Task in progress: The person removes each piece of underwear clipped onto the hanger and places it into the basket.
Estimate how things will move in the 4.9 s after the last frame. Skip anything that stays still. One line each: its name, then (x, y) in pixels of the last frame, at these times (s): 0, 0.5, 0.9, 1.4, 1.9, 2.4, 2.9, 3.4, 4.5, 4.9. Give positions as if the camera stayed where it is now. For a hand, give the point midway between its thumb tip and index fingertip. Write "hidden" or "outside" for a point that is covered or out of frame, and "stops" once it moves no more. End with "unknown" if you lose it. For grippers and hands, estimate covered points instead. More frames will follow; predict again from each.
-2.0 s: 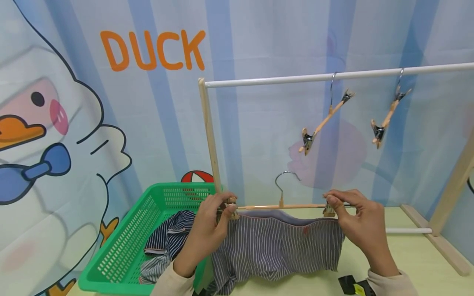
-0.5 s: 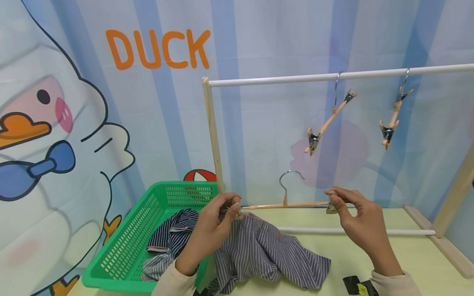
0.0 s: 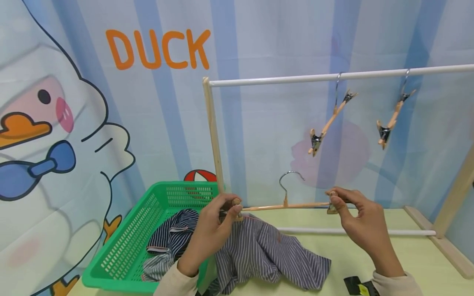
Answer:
wooden clip hanger: (286, 206) (286, 207) (287, 207) (287, 208) (287, 208) (287, 207) (288, 207) (288, 206) (282, 200) (277, 195)
gray striped underwear: (264, 254) (265, 255) (265, 256) (265, 256) (265, 256) (269, 267) stops
right hand: (323, 190) (322, 191) (323, 191) (324, 190) (324, 190) (324, 190) (326, 189) (324, 189) (328, 183) (330, 182)

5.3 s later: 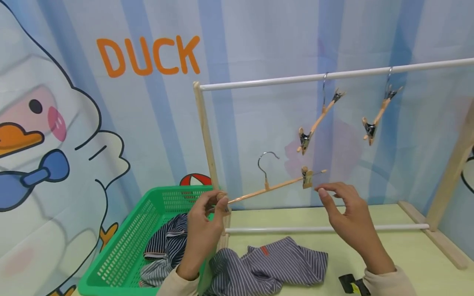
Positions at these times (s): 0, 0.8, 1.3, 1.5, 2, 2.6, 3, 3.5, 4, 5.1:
wooden clip hanger: (267, 189) (263, 166) (257, 146) (257, 139) (256, 123) (258, 112) (257, 115) (260, 119) (264, 120) (264, 120)
left hand: (228, 192) (226, 173) (221, 156) (220, 149) (220, 133) (223, 122) (225, 122) (227, 125) (224, 130) (231, 173)
right hand: (312, 187) (300, 195) (296, 198) (295, 199) (292, 200) (286, 199) (282, 198) (283, 200) (286, 202) (285, 204)

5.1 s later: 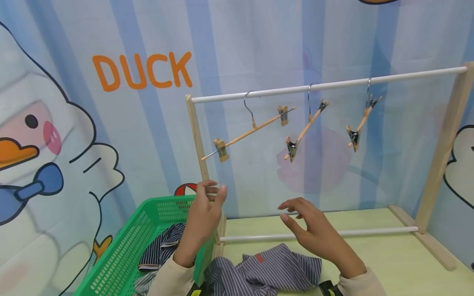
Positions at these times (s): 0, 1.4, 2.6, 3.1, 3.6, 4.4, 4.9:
gray striped underwear: (262, 271) (262, 271) (269, 270) (269, 274) (268, 274) (242, 242) (215, 220)
left hand: (223, 181) (258, 233) (261, 265) (252, 272) (251, 274) (235, 235) (208, 210)

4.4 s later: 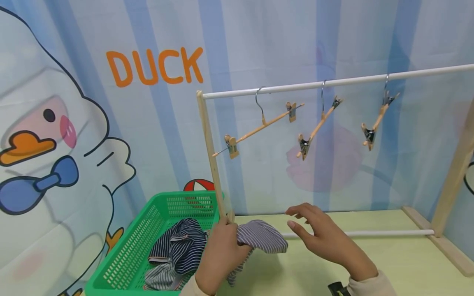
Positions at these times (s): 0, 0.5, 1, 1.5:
gray striped underwear: (253, 239) (226, 217) (204, 212) (185, 219)
left hand: (244, 232) (218, 206) (196, 200) (177, 203)

